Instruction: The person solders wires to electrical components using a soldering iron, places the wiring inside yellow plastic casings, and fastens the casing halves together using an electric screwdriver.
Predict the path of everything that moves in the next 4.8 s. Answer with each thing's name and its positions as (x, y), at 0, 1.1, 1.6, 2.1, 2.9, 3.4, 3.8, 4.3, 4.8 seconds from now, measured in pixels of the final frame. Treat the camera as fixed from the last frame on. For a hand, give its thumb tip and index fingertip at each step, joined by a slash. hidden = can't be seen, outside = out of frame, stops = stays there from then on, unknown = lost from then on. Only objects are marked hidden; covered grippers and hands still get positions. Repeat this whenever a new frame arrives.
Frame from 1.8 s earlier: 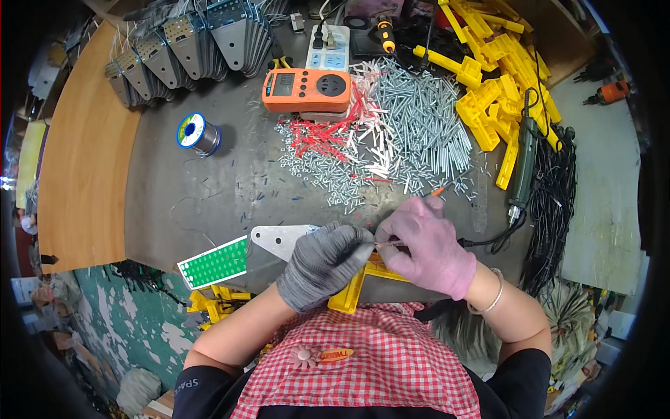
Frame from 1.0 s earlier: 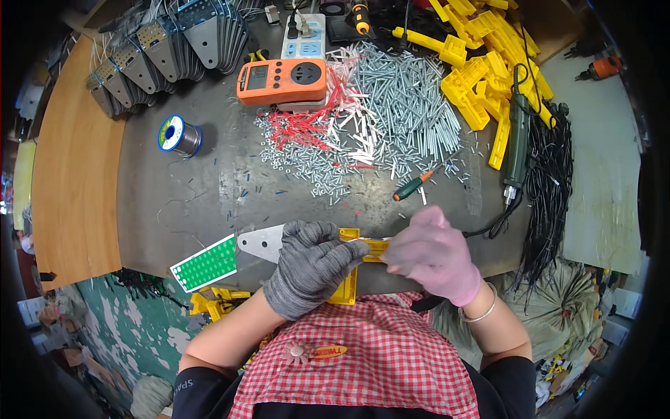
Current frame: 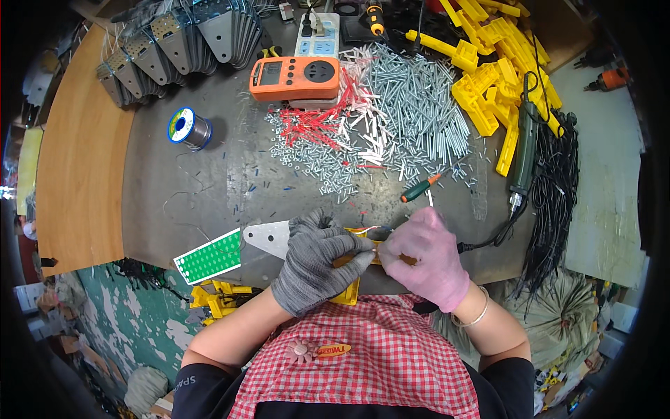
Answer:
yellow plastic casing half: (358, 249) (364, 252) (363, 251) (356, 261) (370, 263) stops
triangular metal heating plate: (271, 237) (276, 238) (274, 239) (309, 241) (279, 230) stops
black power cord: (481, 244) (483, 239) (482, 239) (450, 247) stops
black and yellow soldering iron: (376, 19) (376, 19) (376, 19) (376, 19) (397, 41) (437, 128) (411, 152) (406, 156) (404, 158)
thin solder wire: (184, 206) (184, 206) (184, 206) (184, 206) (171, 220) (249, 189) (273, 197) stops
left hand: (366, 263)/(370, 248) (366, 272)/(368, 258) (361, 264)/(365, 255) (311, 267)/(315, 223) (231, 253)/(229, 245) (360, 254)/(362, 244) (357, 252)/(360, 242) unknown
right hand: (389, 257)/(391, 255) (395, 264)/(398, 264) (393, 267)/(394, 267) (430, 222)/(426, 208) (400, 55)/(398, 40) (443, 104)/(436, 101) (409, 123)/(404, 136) (402, 125)/(400, 142) (401, 126)/(397, 144)

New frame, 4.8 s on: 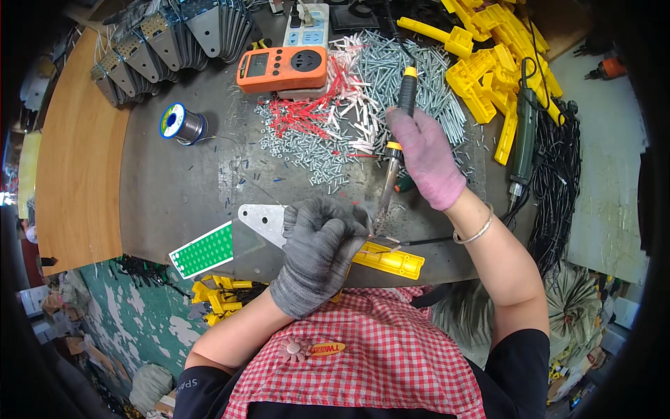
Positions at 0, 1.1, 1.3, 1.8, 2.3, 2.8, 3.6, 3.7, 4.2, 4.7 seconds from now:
yellow plastic casing half: (370, 256) (370, 256) (370, 256) (370, 256) (348, 254) (348, 252) (358, 253) stops
triangular metal heating plate: (266, 221) (266, 221) (266, 221) (266, 221) (249, 215) (238, 226) (254, 230) stops
black power cord: (448, 239) (448, 239) (448, 239) (448, 239) (448, 239) (448, 239) (485, 226) (485, 228) (489, 220) (492, 220)
black and yellow soldering iron: (395, 146) (396, 164) (391, 163) (393, 165) (454, 87) (368, 6) (364, 15) stops
thin solder wire: (256, 188) (258, 200) (235, 183) (197, 173) (184, 203) stops
left hand: (354, 242)/(356, 231) (358, 258)/(356, 246) (323, 243)/(315, 237) (252, 185)/(249, 175) (307, 257)/(330, 213) (330, 269)/(343, 223) (349, 234)/(347, 227) (348, 236)/(346, 228) (339, 235)/(347, 223) (342, 243)/(348, 230)
right hand: (391, 112)/(389, 131) (392, 131)/(393, 151) (387, 130)/(387, 149) (389, 131)/(391, 150) (473, 84)/(460, 81) (380, 30)/outside (375, 233)/(380, 228) (381, 233)/(383, 231) (373, 241)/(375, 232) (370, 241)/(368, 234)

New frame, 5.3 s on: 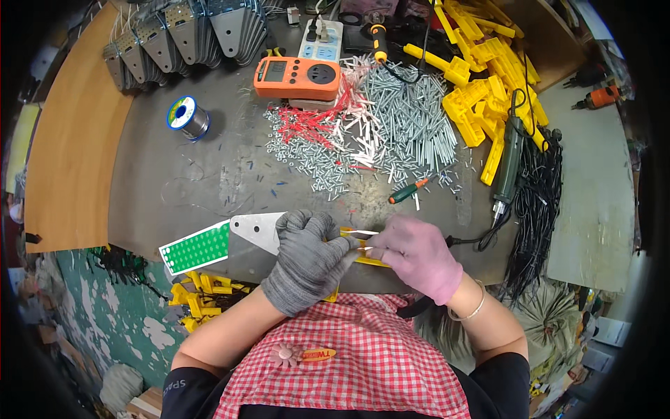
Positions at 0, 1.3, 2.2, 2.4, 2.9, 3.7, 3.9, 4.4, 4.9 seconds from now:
yellow plastic casing half: (361, 258) (348, 246) (333, 262) (344, 255) (354, 250) (351, 234) (351, 234) (342, 252) (350, 243)
black power cord: (471, 241) (467, 232) (463, 237) (463, 237) (463, 237) (463, 237) (463, 237) (463, 237) (441, 231)
small green and orange screwdriver: (407, 192) (407, 192) (407, 192) (407, 192) (454, 256) hidden hidden hidden (445, 186)
left hand: (351, 256)/(352, 243) (350, 266)/(348, 253) (330, 276)/(343, 260) (331, 275)/(342, 265) (334, 277)/(345, 260) (374, 311)/(376, 292) (358, 294)/(362, 273) (321, 252)/(325, 241) (328, 249)/(333, 236)
right hand: (377, 257)/(375, 253) (381, 264)/(373, 255) (348, 245)/(348, 238) (354, 242)/(348, 236) (411, 264)/(410, 255) (344, 286)/(327, 279) (331, 290)/(313, 281) (380, 184)/(391, 182) (442, 239)/(450, 228)

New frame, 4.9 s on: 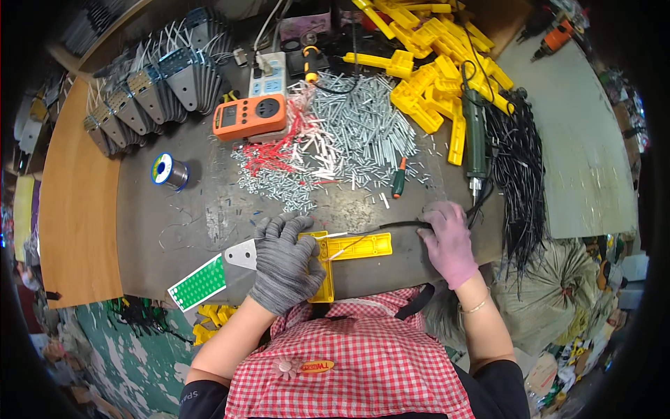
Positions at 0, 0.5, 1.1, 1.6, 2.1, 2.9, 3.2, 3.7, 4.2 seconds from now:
yellow plastic casing half: (333, 253) (331, 252) (330, 245) (311, 245) (321, 250) (322, 251) (322, 244) (328, 242) (315, 241)
triangular metal heating plate: (245, 255) (245, 253) (259, 263) (255, 252) (252, 262) (254, 264) (253, 258) (254, 258) (258, 261)
black power cord: (417, 223) (468, 230) (448, 222) (438, 224) (427, 208) stops
yellow plastic casing half: hidden hidden hidden hidden hidden (392, 140) (400, 133) (429, 191) (332, 253)
left hand: (312, 263)/(312, 250) (312, 257)/(305, 225) (343, 276)/(351, 250) (321, 289)/(323, 275) (323, 293)/(320, 284) (327, 292)/(323, 283) (329, 288)/(328, 276) (332, 286)/(328, 272) (324, 287)/(326, 275)
right hand: (422, 231)/(427, 217) (399, 245)/(400, 237) (371, 254)/(372, 249) (321, 252)/(320, 243) (358, 120)/(360, 118) (418, 169)/(401, 140) (403, 158)/(418, 111) (406, 201)/(401, 190) (362, 239)/(350, 216)

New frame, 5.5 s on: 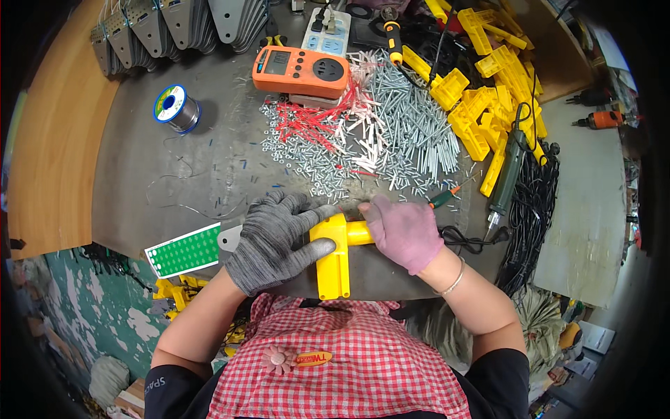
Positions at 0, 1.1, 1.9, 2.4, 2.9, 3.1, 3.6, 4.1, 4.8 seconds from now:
triangular metal heating plate: (231, 239) (324, 271) stops
yellow plastic casing half: (337, 246) (338, 265) (338, 265) (338, 265) (338, 265) (342, 266) (357, 281) (357, 281) (352, 303)
left hand: (331, 252)/(333, 210) (335, 216)/(326, 205) (313, 226)/(317, 215) (321, 329)/(330, 318) (315, 329)/(321, 316) (347, 318)/(342, 253) (335, 216)/(334, 211) (397, 250)/(404, 235) (389, 266)/(396, 260)
right hand: (367, 217)/(370, 210) (369, 198)/(370, 189) (348, 199)/(349, 196) (350, 260)/(346, 253) (346, 326)/(353, 317) (345, 319)/(350, 312) (373, 215)/(380, 208) (402, 275)/(404, 268) (398, 276)/(401, 269)

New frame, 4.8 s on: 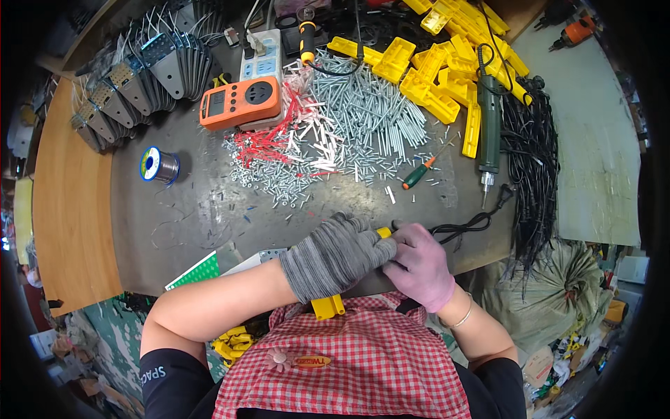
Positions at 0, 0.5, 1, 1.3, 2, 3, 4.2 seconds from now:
triangular metal heating plate: (264, 258) (264, 258) (264, 258) (253, 259) (278, 256) (246, 253) (253, 263)
yellow plastic casing half: (328, 303) (326, 290) (326, 299) (368, 238) (322, 253) (326, 281) (377, 226)
dark green electric screwdriver: (489, 126) (489, 126) (489, 126) (489, 126) (489, 126) (489, 126) (494, 173)
left hand: (372, 259)/(378, 251) (371, 238)/(378, 230) (361, 264)/(362, 244) (342, 277)/(368, 225) (348, 141)/(324, 133) (350, 230)/(354, 217) (364, 244)/(364, 210)
right hand: (387, 266)/(386, 258) (388, 264)/(386, 259) (385, 262)/(381, 257) (385, 264)/(388, 261) (386, 143)/(398, 141) (360, 257)/(364, 247) (431, 192)/(452, 137)

